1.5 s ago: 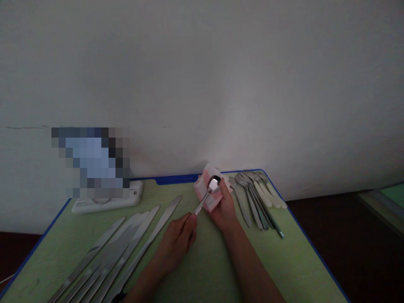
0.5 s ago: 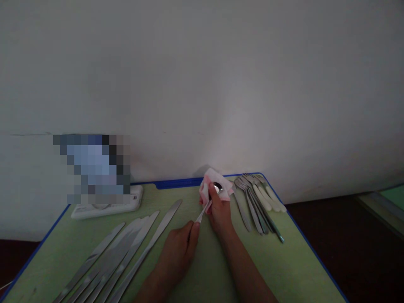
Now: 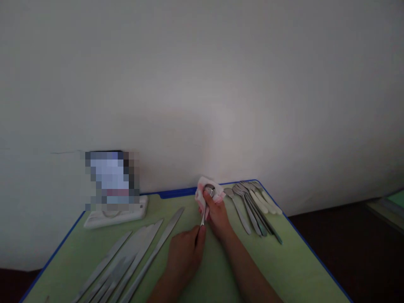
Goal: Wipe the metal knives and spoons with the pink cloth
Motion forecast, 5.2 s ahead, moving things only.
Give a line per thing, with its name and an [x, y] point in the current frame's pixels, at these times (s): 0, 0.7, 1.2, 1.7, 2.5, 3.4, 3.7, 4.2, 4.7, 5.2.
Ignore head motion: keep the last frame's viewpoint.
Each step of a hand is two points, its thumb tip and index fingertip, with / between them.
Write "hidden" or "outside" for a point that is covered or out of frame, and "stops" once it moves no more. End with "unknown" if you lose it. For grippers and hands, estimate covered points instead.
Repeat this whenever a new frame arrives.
pink and white striped cloth: [210, 193] outside outside [217, 300] outside outside outside outside outside outside
metal spoon: [206, 210] [207, 243] [219, 260] [208, 242] [200, 233] [196, 232] [192, 230] [204, 241] [185, 222] [195, 224]
left hand: [202, 226]/[203, 240] [182, 220]/[185, 234] [199, 224]/[192, 235] [187, 213]/[192, 218] [188, 219]/[193, 213] [182, 215]/[189, 211] [171, 210]/[177, 206] [188, 213]/[194, 215] [153, 213]/[163, 213] [164, 213]/[174, 212]
right hand: [205, 190]/[202, 191] [193, 218]/[193, 225] [197, 239]/[195, 239] [214, 212]/[209, 214] [195, 240]/[198, 246] [197, 238]/[203, 250] [201, 241]/[204, 250] [199, 243]/[201, 251] [217, 213]/[212, 223] [212, 210]/[202, 216]

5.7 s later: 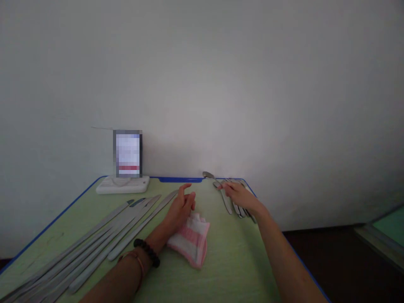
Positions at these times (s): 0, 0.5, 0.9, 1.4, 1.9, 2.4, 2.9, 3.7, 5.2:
pink and white striped cloth: [191, 240] [191, 240] [191, 240] [191, 240] [191, 240] [191, 240] [191, 240] [191, 240] [171, 230]
metal spoon: [219, 182] [226, 196] [225, 194] [224, 194] stops
left hand: [194, 190]/[193, 186] [198, 200]/[202, 205] [198, 200]/[202, 207] [198, 200]/[201, 207] [199, 200]/[201, 207] [198, 200]/[201, 207] [199, 200]/[201, 208] [172, 195]/[173, 195] [129, 211]/[130, 206]
right hand: [219, 186]/[215, 193] [231, 194]/[229, 192] [229, 196]/[225, 191] [229, 197]/[225, 195] [225, 195]/[220, 194] [226, 196]/[222, 197] [226, 195]/[223, 195] [191, 208]/[194, 210] [175, 219]/[179, 221]

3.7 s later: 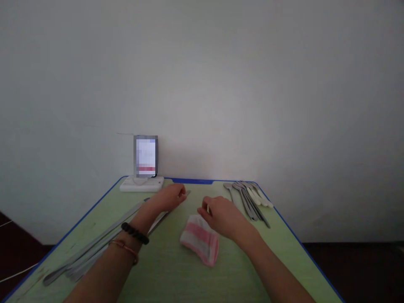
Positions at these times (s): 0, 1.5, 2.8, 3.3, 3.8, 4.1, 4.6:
pink and white striped cloth: [200, 239] [187, 228] [201, 210] [205, 195] [203, 193] [207, 192] [208, 194]
metal table knife: [163, 216] [163, 216] hidden [185, 212] [192, 207] [197, 209] [194, 203]
left hand: [184, 197]/[185, 197] [146, 209]/[147, 205] unknown
right hand: [202, 209]/[205, 211] [188, 219]/[190, 221] [205, 202]/[208, 200] [215, 190]/[216, 191] [206, 193]/[204, 189] [207, 193]/[209, 188] [216, 187]/[210, 186]

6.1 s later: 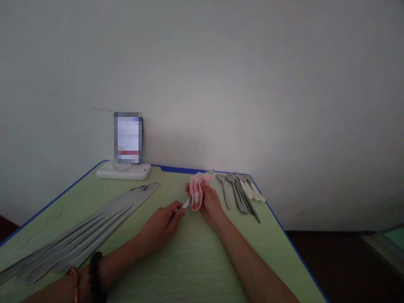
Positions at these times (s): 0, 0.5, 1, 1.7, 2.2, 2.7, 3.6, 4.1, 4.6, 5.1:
pink and white striped cloth: [198, 189] [205, 189] [183, 199] [190, 195] [199, 196] [199, 191] [195, 192] [195, 191] [213, 188] [197, 187]
metal table knife: [186, 205] [192, 210] [187, 188] [191, 191] [196, 198] [193, 201] [191, 200] [188, 203] [196, 214] [190, 211]
left hand: [185, 209]/[183, 218] [190, 226]/[196, 216] [189, 216]/[186, 230] [184, 207]/[185, 219] [188, 209]/[184, 219] [191, 214]/[186, 222] [189, 220]/[188, 220] [187, 212]/[180, 226] [187, 233]/[178, 241] [185, 223]/[175, 241]
right hand: [202, 179]/[194, 185] [206, 177]/[203, 183] [181, 192]/[181, 199] [193, 188]/[190, 193] [206, 185]/[203, 183] [199, 181]/[198, 187] [197, 181]/[194, 186] [199, 180]/[194, 182] [218, 177]/[213, 182] [201, 179]/[195, 189]

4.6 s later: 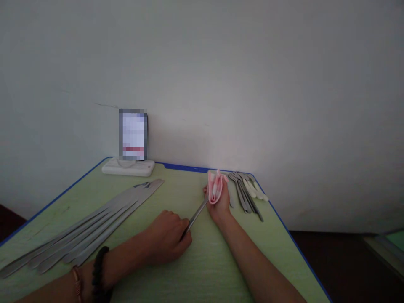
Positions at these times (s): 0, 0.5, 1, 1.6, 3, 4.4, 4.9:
pink and white striped cloth: [216, 186] [201, 184] [201, 185] [199, 184] [209, 181] [193, 185] [195, 186]
metal table knife: [199, 211] [193, 208] [199, 208] [198, 206] [192, 193] [196, 180] [193, 190]
left hand: [190, 229]/[182, 237] [189, 220]/[179, 237] [195, 231]/[185, 240] [193, 226]/[185, 231] [189, 203]/[183, 218] [187, 198]/[184, 212] [190, 205]/[184, 220]
right hand: [221, 175]/[216, 180] [205, 177]/[198, 187] [205, 177]/[198, 187] [203, 178]/[198, 189] [225, 173]/[210, 171] [202, 182]/[198, 181] [197, 182]/[194, 186]

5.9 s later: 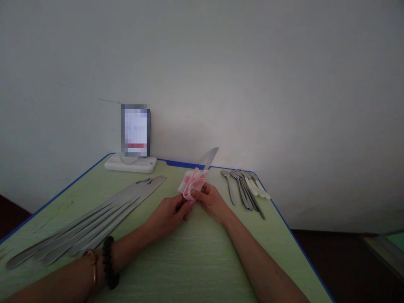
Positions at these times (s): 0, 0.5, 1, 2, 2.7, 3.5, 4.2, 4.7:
pink and white striped cloth: [193, 183] [192, 183] [193, 185] [197, 183] [201, 179] [203, 179] [214, 177] [219, 177]
metal table knife: [195, 182] [195, 182] [197, 182] [198, 187] [196, 198] [195, 200] [200, 197] [201, 199]
left hand: [193, 201]/[187, 214] [194, 201]/[188, 215] [195, 202]/[189, 218] [193, 211]/[186, 225] [196, 210]/[194, 220] [195, 210]/[190, 221] [195, 210]/[183, 226] [193, 216]/[176, 232]
right hand: [191, 192]/[189, 188] [191, 192]/[189, 190] [192, 192]/[190, 192] [198, 184]/[195, 184] [203, 178]/[199, 180] [202, 178]/[199, 182] [216, 172]/[213, 173] [223, 170]/[217, 173]

